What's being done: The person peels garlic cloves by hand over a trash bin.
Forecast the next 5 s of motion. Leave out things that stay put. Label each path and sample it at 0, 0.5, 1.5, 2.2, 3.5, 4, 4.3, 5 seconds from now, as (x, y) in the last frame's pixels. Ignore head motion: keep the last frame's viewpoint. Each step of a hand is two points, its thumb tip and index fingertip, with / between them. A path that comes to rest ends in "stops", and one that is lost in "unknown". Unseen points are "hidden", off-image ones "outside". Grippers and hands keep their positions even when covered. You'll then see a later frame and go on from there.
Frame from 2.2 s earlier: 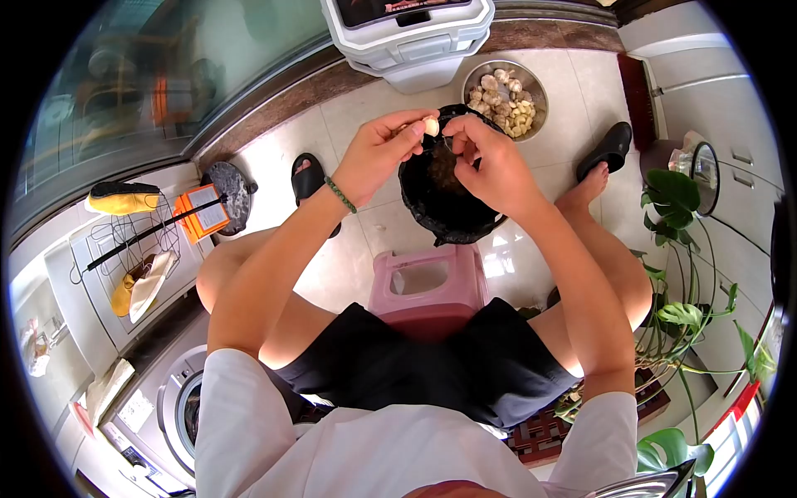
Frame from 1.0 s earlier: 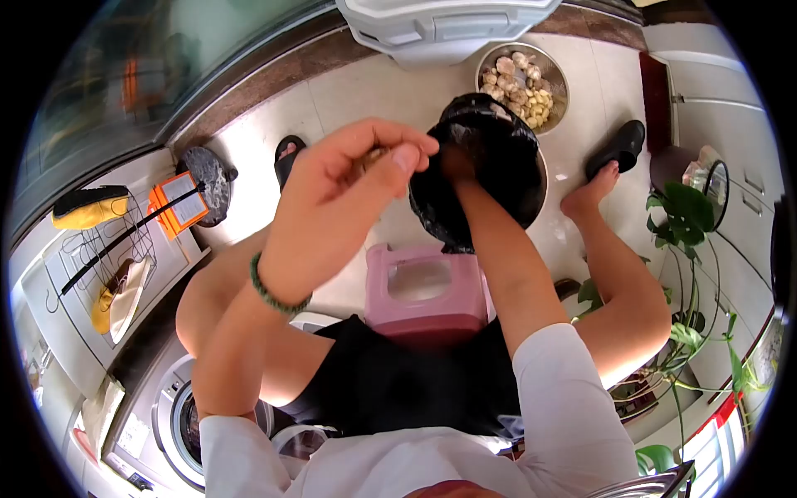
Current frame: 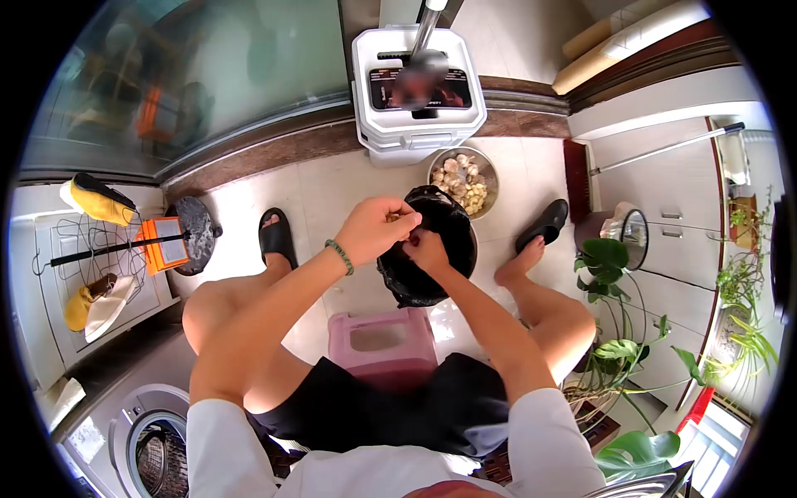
single garlic clove: (413, 239) (442, 228) (432, 232) (438, 235) (429, 229) stops
partial unpeeled garlic bulb: (394, 217) (404, 232) (411, 231) hidden (407, 224) stops
left hand: (413, 218)/(416, 223) (422, 239)/(426, 231) (435, 233)/(436, 232) (439, 235)/(441, 235) (425, 231)/(429, 225) (431, 236)/(435, 228) stops
right hand: (406, 244)/(411, 241) (451, 227)/(442, 225) (447, 238)/(444, 227) (449, 236)/(458, 239) (443, 240)/(441, 235) (438, 242)/(439, 239) (439, 235)/(443, 234) (440, 234)/(441, 226)

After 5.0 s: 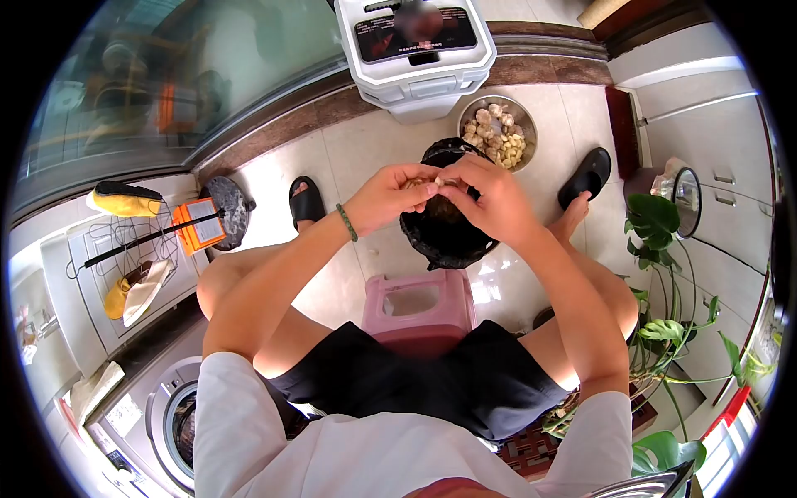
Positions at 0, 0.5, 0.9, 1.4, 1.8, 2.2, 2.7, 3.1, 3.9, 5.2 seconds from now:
partial unpeeled garlic bulb: (413, 183) (418, 187) (417, 194) (415, 201) (416, 194) (417, 186) (415, 186) (415, 184) (418, 185) hidden
right hand: (450, 189)/(449, 179) (468, 174)/(468, 169) (461, 191)/(459, 188) (447, 196)/(445, 182) (452, 198)/(451, 190) (457, 192)/(462, 189) (458, 185)/(467, 181) (466, 188)/(472, 183) (450, 198)/(454, 191) (476, 187)/(478, 183)

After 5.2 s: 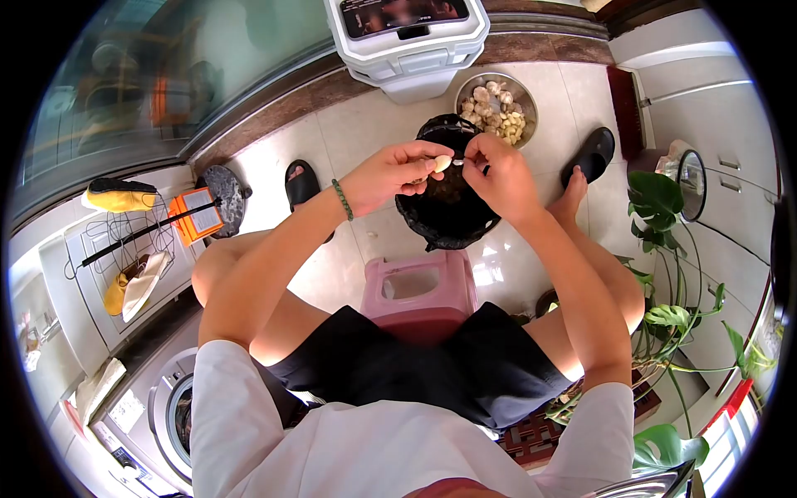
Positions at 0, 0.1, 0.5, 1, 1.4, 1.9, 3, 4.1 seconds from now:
single garlic clove: (442, 163) (441, 161) (442, 163) (440, 162) (444, 160) (450, 148) stops
right hand: (472, 163)/(474, 158) (470, 166)/(469, 159) (457, 168)/(456, 166) (455, 172)/(459, 171) (455, 168)/(458, 174) (460, 139)/(448, 156) (449, 146)/(463, 167) (449, 157)/(463, 161)

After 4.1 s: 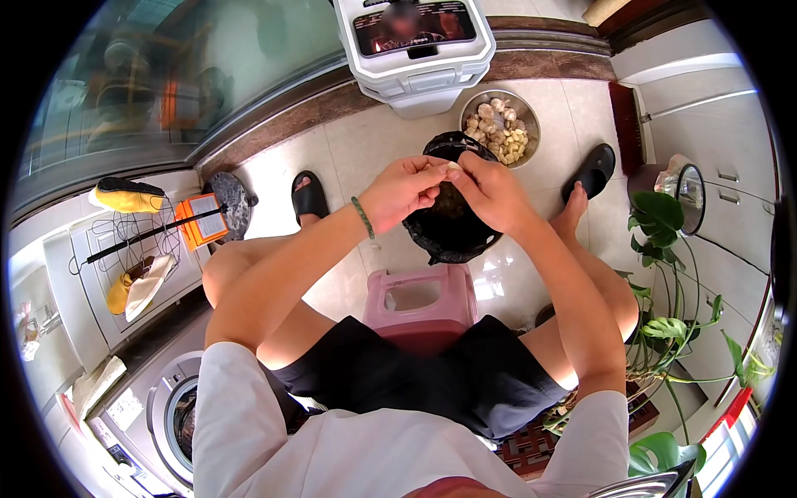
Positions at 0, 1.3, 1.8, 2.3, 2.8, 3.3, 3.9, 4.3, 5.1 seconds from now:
partial unpeeled garlic bulb: hidden (422, 172) (419, 170) (422, 174) (422, 177) (423, 176) (426, 182) (429, 190) (422, 173)
left hand: (446, 168)/(455, 171) (451, 184)/(454, 164) (448, 178)/(450, 160) (451, 180)/(451, 174) (447, 181)/(450, 177) (448, 182)/(449, 178) (430, 156)/(452, 156) (438, 164)/(454, 175) (450, 175)/(454, 171)
right hand: (454, 175)/(468, 179) (456, 160)/(453, 182) (472, 154)/(464, 164) (462, 165)/(463, 171) (468, 157)/(462, 170) (469, 156)/(467, 169) (455, 183)/(453, 173) (454, 168)/(448, 161) (453, 166)/(470, 180)

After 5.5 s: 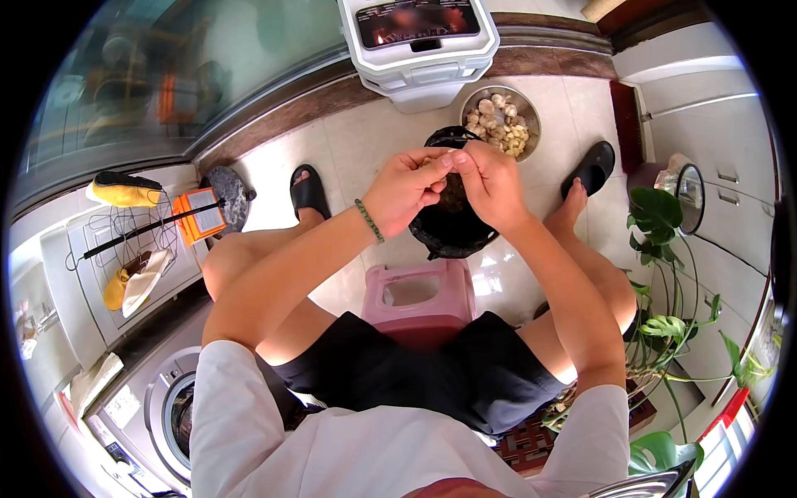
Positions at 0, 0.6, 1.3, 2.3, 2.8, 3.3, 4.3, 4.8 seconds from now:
single garlic clove: (452, 161) (453, 160) (443, 164) (451, 165) (454, 159) (458, 152) (465, 170) (446, 146)
partial unpeeled garlic bulb: (426, 162) hidden hidden (426, 165) (428, 162) (423, 159) (424, 167) (408, 155)
left hand: (450, 158)/(462, 161) (445, 156)/(459, 161) (434, 161)/(448, 163) (445, 164)/(462, 167) (452, 156)/(462, 158) (455, 163)/(463, 152) (452, 178)/(465, 164) (438, 158)/(445, 142)
right hand: (455, 154)/(465, 164) (464, 146)/(456, 172) (453, 176)/(458, 174) (457, 168)/(455, 162) (458, 156)/(469, 170) (461, 149)/(463, 165) (493, 145)/(473, 175) (479, 151)/(467, 153)

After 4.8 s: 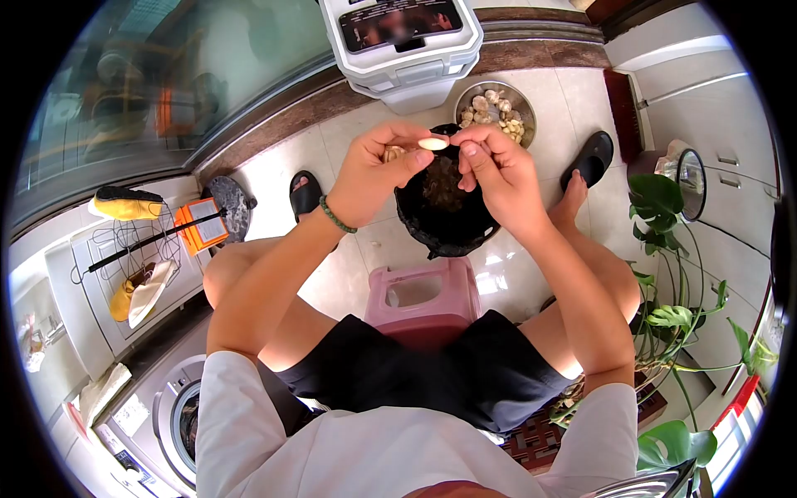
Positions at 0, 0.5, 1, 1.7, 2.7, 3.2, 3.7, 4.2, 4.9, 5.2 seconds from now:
single garlic clove: (432, 143) (438, 159) (439, 158) (452, 157) (452, 161) (443, 155) (435, 159) (443, 164) (470, 181) hidden
partial unpeeled garlic bulb: (395, 154) (402, 165) (409, 165) hidden (419, 169) (397, 166) (390, 161) (404, 166) (411, 184) (417, 185)
left hand: (425, 156)/(430, 139) (429, 168)/(436, 152) (437, 162)/(457, 152) (439, 159)/(464, 150) (441, 168)/(463, 152) (431, 171)/(436, 148) (421, 164)/(426, 148) (434, 170)/(438, 157) (425, 193)/(428, 181) (422, 199)/(434, 175)
right hand: (465, 146)/(454, 149) (449, 170)/(453, 155) (446, 169)/(450, 158) (490, 131)/(458, 153) (495, 125)/(459, 147) (454, 157)/(449, 144) (444, 160)/(428, 152) (452, 155)/(443, 154) (474, 182)/(468, 177) (516, 153)/(513, 152)

